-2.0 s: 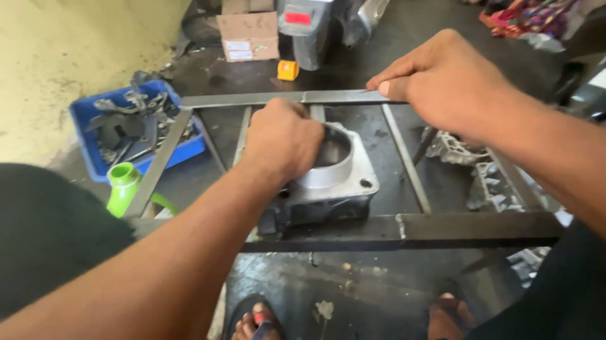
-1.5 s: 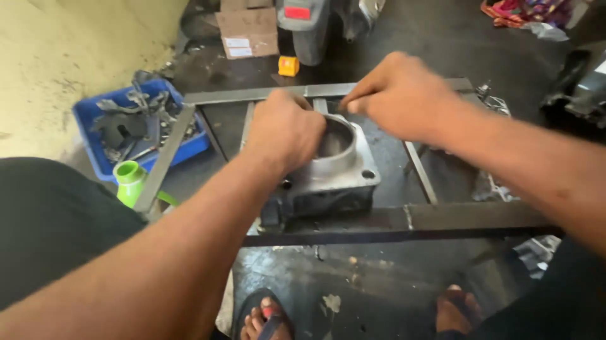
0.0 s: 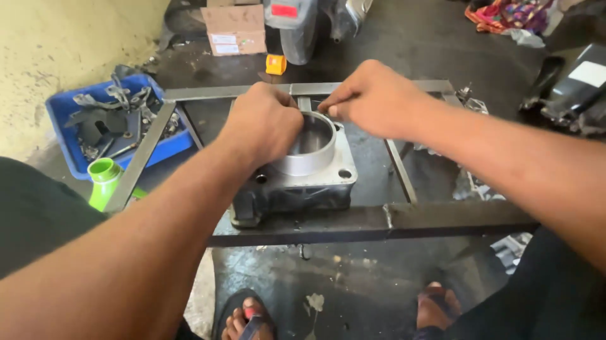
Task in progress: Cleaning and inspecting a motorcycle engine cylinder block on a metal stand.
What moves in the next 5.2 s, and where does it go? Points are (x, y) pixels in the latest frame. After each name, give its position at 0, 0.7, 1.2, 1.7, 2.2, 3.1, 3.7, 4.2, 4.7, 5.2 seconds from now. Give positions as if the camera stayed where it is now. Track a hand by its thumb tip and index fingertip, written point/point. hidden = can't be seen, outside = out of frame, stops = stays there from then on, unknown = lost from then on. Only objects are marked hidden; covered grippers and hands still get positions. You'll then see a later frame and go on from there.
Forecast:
silver and black engine cylinder block: (294, 167) (305, 164) (314, 173) (320, 205) (319, 194) (329, 213) (326, 209) (328, 202) (322, 209) (327, 204)
small thin metal scraper blade: (321, 112) hidden hidden hidden (402, 192) (390, 186) (386, 186) (384, 182) (382, 178) (380, 175)
left hand: (293, 122)/(299, 122) (356, 135)/(258, 110) (322, 158)/(312, 132) (335, 216)/(345, 159) (358, 142)/(325, 142) (326, 136)/(304, 146) (321, 146)/(305, 156) (319, 138)/(303, 154) (320, 138)/(307, 156) (327, 139)/(315, 160)
right hand: (342, 112)/(333, 105) (333, 129)/(346, 143) (358, 149)/(376, 173) (393, 155)/(406, 186) (427, 224)/(401, 177) (420, 200)/(411, 187) (414, 202)/(398, 192) (422, 174)/(403, 169) (414, 165)/(403, 155) (407, 185)/(394, 176)

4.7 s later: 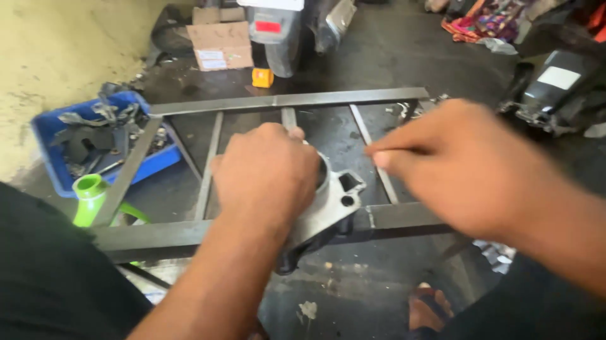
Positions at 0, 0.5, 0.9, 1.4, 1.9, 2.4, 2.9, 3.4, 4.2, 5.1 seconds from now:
silver and black engine cylinder block: (305, 206) (310, 201) (313, 200) (309, 204) (307, 208) (288, 212) (291, 209) (304, 204) (298, 210) (306, 208)
small thin metal scraper blade: (362, 175) (360, 172) (364, 178) (368, 187) (376, 188) (354, 188) (361, 183) (353, 186) (354, 186) (368, 193)
left hand: (301, 137)/(290, 155) (308, 137)/(298, 159) (305, 131)/(291, 155) (313, 141)/(292, 148) (318, 148)/(286, 148) (302, 149)/(274, 144) (311, 147)/(279, 139) (319, 158)/(283, 136) (339, 160)/(288, 149) (319, 155)/(300, 153)
right hand: (389, 161)/(381, 152) (385, 181)/(374, 173) (409, 169)/(398, 161) (390, 207)/(378, 200) (393, 208)/(374, 181) (363, 202)/(355, 194) (370, 190)/(357, 169) (368, 192)/(361, 186) (382, 204)/(371, 192) (400, 207)/(386, 197)

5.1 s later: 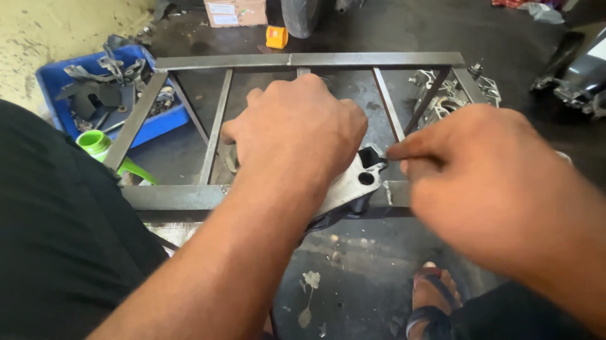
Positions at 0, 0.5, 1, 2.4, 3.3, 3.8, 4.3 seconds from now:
silver and black engine cylinder block: (317, 174) (313, 163) (310, 156) (308, 169) (298, 165) (298, 161) (304, 167)
small thin metal scraper blade: (386, 160) hidden hidden (390, 137) (358, 136) (353, 148) (379, 167)
left hand: (334, 114)/(311, 113) (330, 105)/(306, 108) (320, 101)/(300, 105) (327, 106)/(299, 112) (329, 108)/(300, 117) (329, 102)/(297, 113) (331, 107)/(303, 111)
right hand: (422, 175)/(406, 165) (450, 100)/(430, 94) (410, 125)/(395, 117) (411, 142)/(404, 142) (379, 146)/(367, 138) (364, 161)/(354, 147) (413, 190)/(382, 180)

